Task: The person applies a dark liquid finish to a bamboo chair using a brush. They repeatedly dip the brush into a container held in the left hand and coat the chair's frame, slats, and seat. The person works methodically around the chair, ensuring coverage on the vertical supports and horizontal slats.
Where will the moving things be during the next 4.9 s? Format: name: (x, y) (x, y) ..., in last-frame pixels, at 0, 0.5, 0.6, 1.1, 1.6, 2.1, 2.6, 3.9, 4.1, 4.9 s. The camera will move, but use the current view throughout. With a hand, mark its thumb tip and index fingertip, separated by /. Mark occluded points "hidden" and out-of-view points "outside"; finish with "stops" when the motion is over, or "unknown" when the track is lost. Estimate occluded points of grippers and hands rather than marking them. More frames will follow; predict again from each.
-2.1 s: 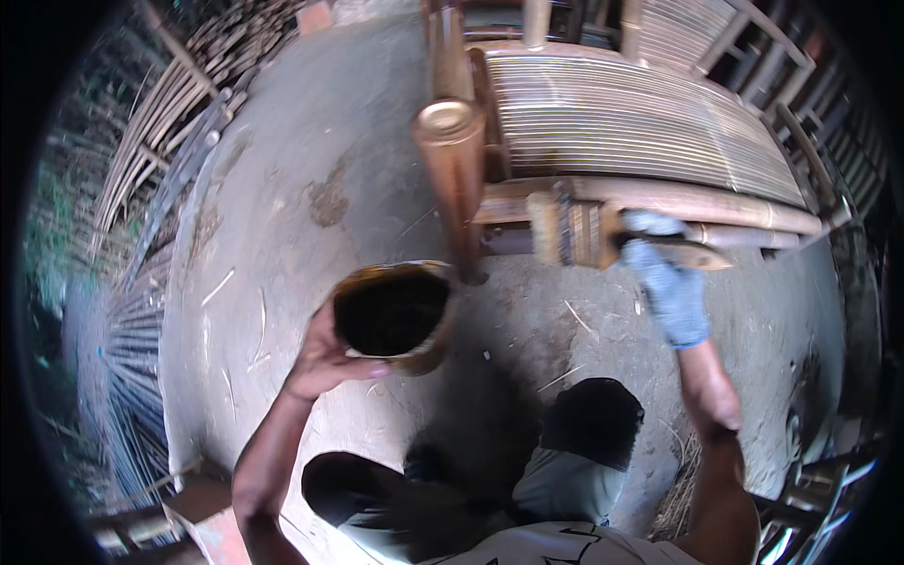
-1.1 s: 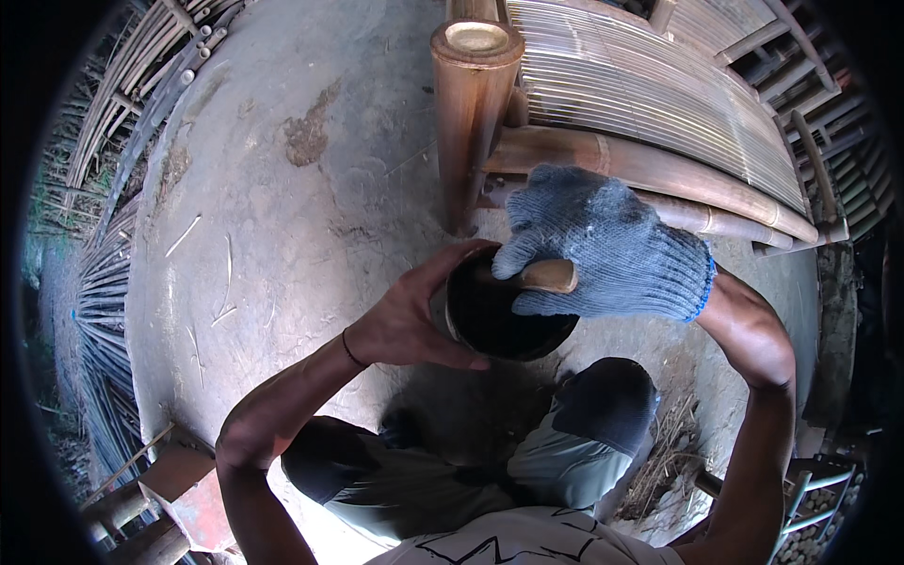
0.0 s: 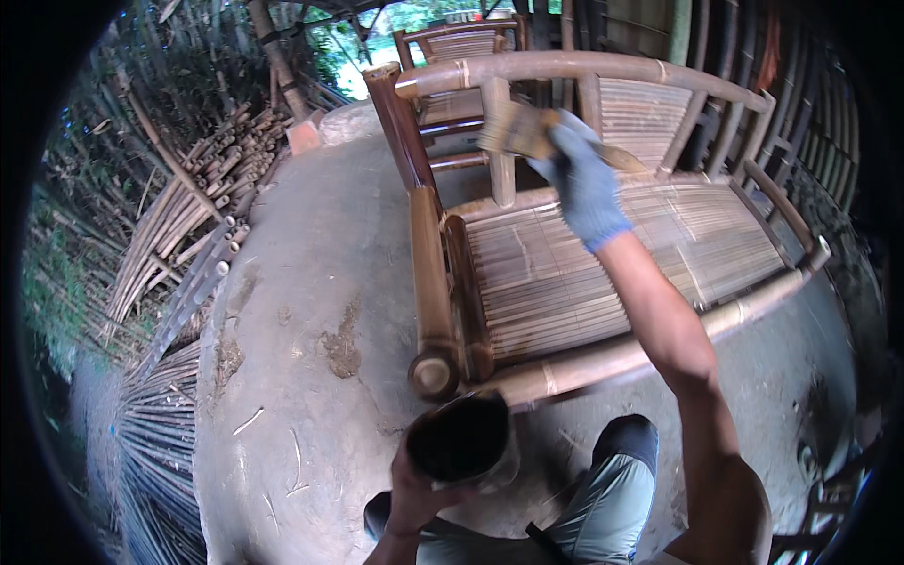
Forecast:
wooden-handled paintbrush: (551, 137) (578, 71) (664, 79) (443, 41) (547, 85) (448, 49) (700, 59) (511, 213) (506, 143) (493, 210)
stained metal can of finish: (463, 444) (423, 483) (426, 482) (395, 466) (366, 455) (362, 455) (362, 419) (363, 425) stops
left hand: (479, 486)/(435, 416) (414, 517)/(360, 495) (409, 518)/(366, 500) (349, 540)/(362, 540) (339, 527)/(338, 523) (335, 504)/(318, 497) (350, 432)/(323, 417) (371, 500)/(316, 455) (375, 509)/(315, 461) (371, 503)/(315, 452)
right hand: (562, 130)/(555, 116) (583, 64)/(579, 61) (673, 67)/(674, 66) (454, 50)/(456, 45) (518, 87)/(522, 74) (449, 34)/(458, 43) (697, 44)/(702, 54) (512, 219)/(506, 217) (500, 157)/(495, 149) (496, 218)/(491, 213)

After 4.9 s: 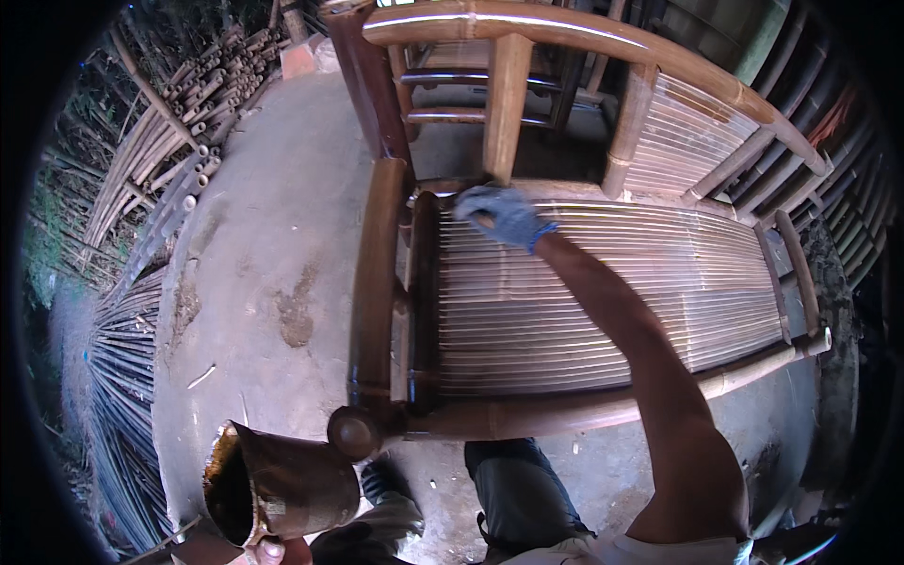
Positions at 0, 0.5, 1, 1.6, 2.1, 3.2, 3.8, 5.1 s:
wooden-handled paintbrush: (472, 202) (520, 186) (642, 205) (466, 205) (704, 300) (618, 527) (652, 490) (496, 198)
stained metal can of finish: (280, 486) (277, 497) (294, 508) (393, 498) (541, 436) (583, 523) (543, 487) (511, 442)
left hand: (289, 560)/(237, 504) (293, 548)/(237, 485) (305, 558)/(245, 492) (386, 561)/(330, 497) (540, 485)/(518, 401) (546, 563)/(591, 472) (522, 529)/(538, 444) (509, 480)/(484, 402)
right hand: (473, 212)/(469, 205) (529, 187)/(532, 181) (635, 212)/(634, 207) (476, 216)/(468, 210) (717, 308)/(705, 275) (606, 538)/(606, 518) (665, 505)/(683, 457) (498, 210)/(479, 188)

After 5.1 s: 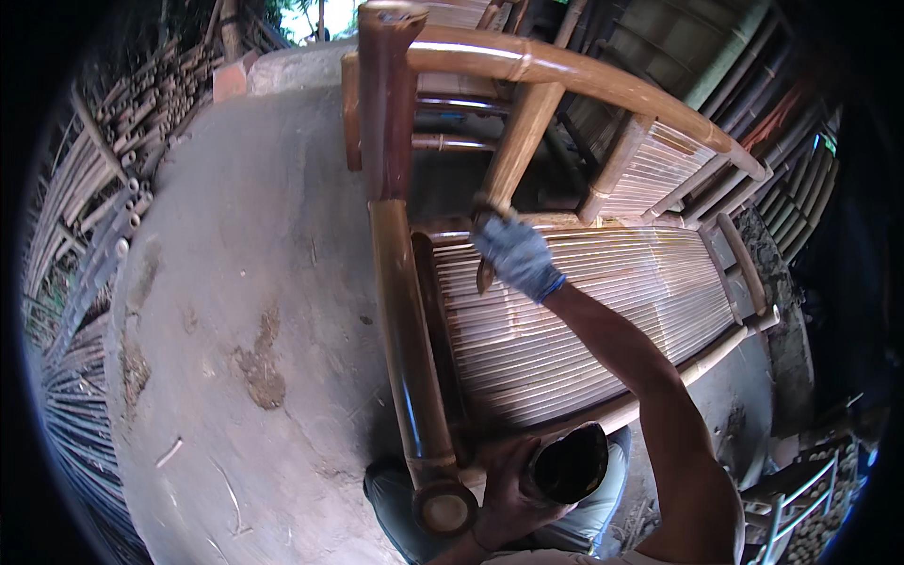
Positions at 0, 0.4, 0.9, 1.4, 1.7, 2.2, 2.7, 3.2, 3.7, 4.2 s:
wooden-handled paintbrush: (489, 240) (583, 127) (517, 226) (591, 228) (628, 180) (587, 238) (618, 178) (663, 158) (602, 235) (596, 241)
stained metal can of finish: (565, 466) (543, 456) (535, 458) (538, 445) (544, 452) (541, 446) (543, 448) (543, 450) (545, 440) (544, 449)
left hand: (568, 497)/(534, 440) (554, 487)/(518, 434) (555, 488)/(514, 434) (558, 481)/(515, 427) (557, 488)/(516, 433) (564, 482)/(514, 425) (556, 484)/(518, 428) (561, 485)/(520, 428) (569, 480)/(519, 421) (564, 486)/(524, 433)
right hand: (489, 252)/(472, 232) (585, 132)/(584, 117) (514, 215)/(513, 214) (584, 234)/(586, 220) (625, 188)/(626, 174) (588, 254)/(580, 243) (615, 188)/(615, 177) (676, 159)/(672, 153) (609, 225)/(605, 224) (605, 236)/(603, 236)

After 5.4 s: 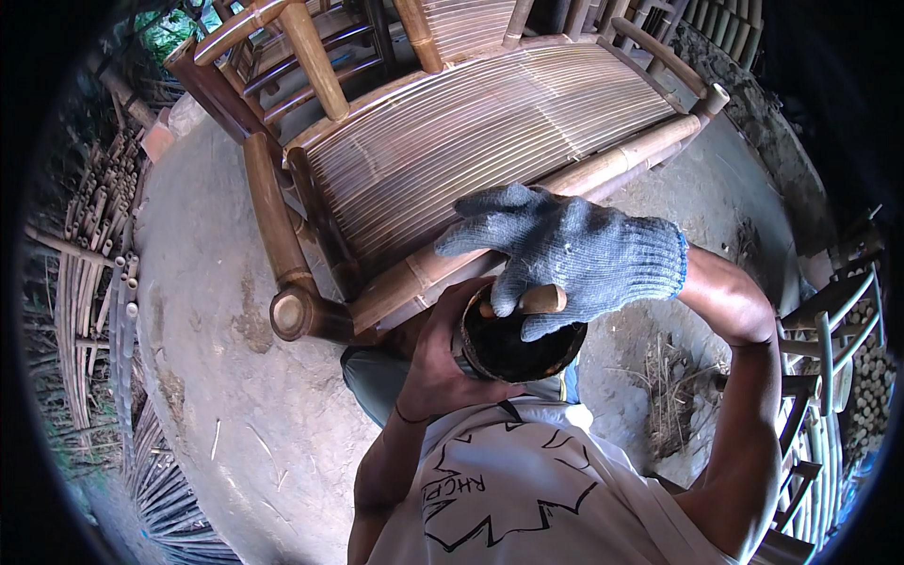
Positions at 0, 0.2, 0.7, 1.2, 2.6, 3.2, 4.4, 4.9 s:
wooden-handled paintbrush: (514, 302) (543, 288) (541, 127) outside outside outside outside outside
stained metal can of finish: (520, 333) (507, 331) (448, 242) (426, 190) (447, 175) (475, 117) outside outside
left hand: (522, 390)/(488, 278) (514, 387)/(480, 278) (465, 285)/(424, 229) (449, 204)/(403, 195) (487, 199)/(409, 177) (515, 130)/(425, 127) outside unknown
right hand: (525, 326)/(509, 301) (553, 310)/(530, 272) (561, 110)/(549, 109) outside outside outside outside outside

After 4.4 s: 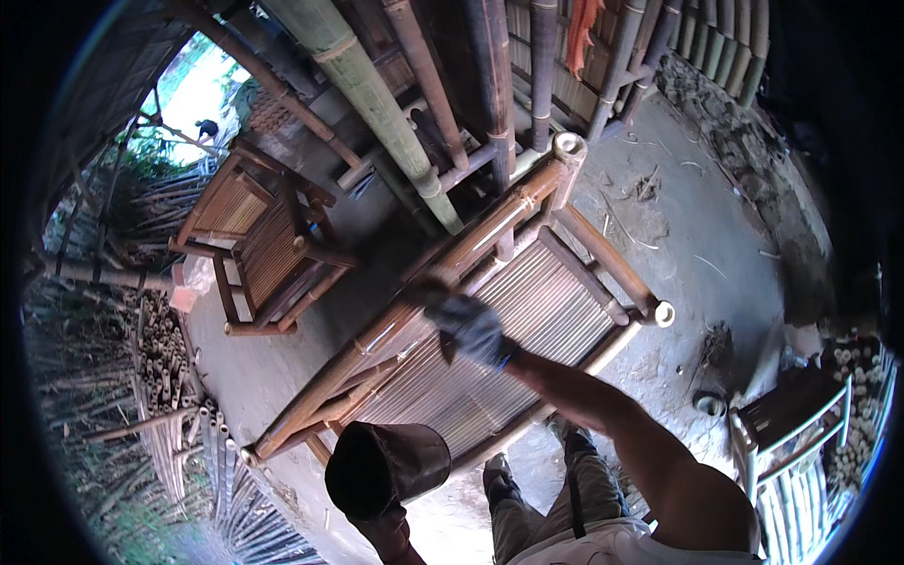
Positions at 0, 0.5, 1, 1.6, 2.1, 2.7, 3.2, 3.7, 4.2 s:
wooden-handled paintbrush: (438, 311) (473, 252) (579, 186) (527, 243) (537, 222) (543, 232) (481, 311) (468, 314) (581, 188)
stained metal can of finish: (386, 466) (349, 455) (362, 396) (405, 347) (415, 351) (374, 380) (354, 409) (369, 401) (377, 399)
left hand: (399, 509)/(346, 475) (354, 499)/(309, 449) (356, 437)/(319, 377) (405, 399)/(359, 343) (412, 399)/(366, 342) (366, 423)/(331, 366) (346, 452)/(315, 397) (358, 443)/(328, 388) (364, 440)/(329, 386)
right hand: (445, 315)/(435, 304) (478, 251)/(478, 236) (575, 186)/(575, 181) (542, 243)/(532, 246) (537, 218)/(535, 214) (535, 245)/(542, 233) (495, 315)/(482, 311) (487, 305)/(477, 304) (587, 189)/(585, 188)

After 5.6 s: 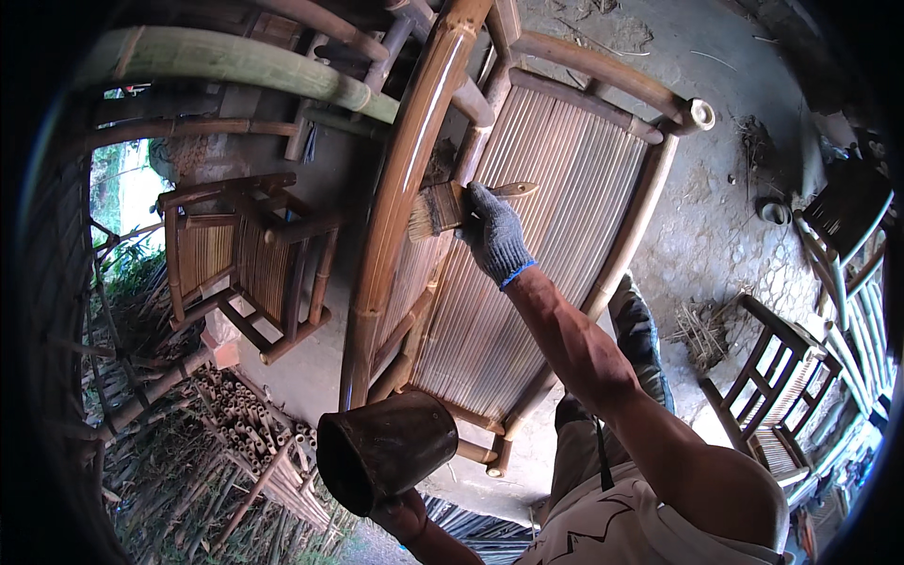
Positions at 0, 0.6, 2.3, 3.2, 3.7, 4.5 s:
wooden-handled paintbrush: (466, 202) (535, 13) outside hidden outside (647, 273)
stained metal can of finish: (386, 449) (404, 385) (376, 350) (546, 256) (645, 505) (578, 395)
left hand: (390, 508)/(344, 462) (407, 456)/(341, 398) (398, 405)/(333, 370) (605, 330)/(460, 222) (660, 534)/(578, 455) (607, 424)/(529, 386)
right hand: (478, 182)/(464, 183) (540, 6)/(538, 6) outside unknown

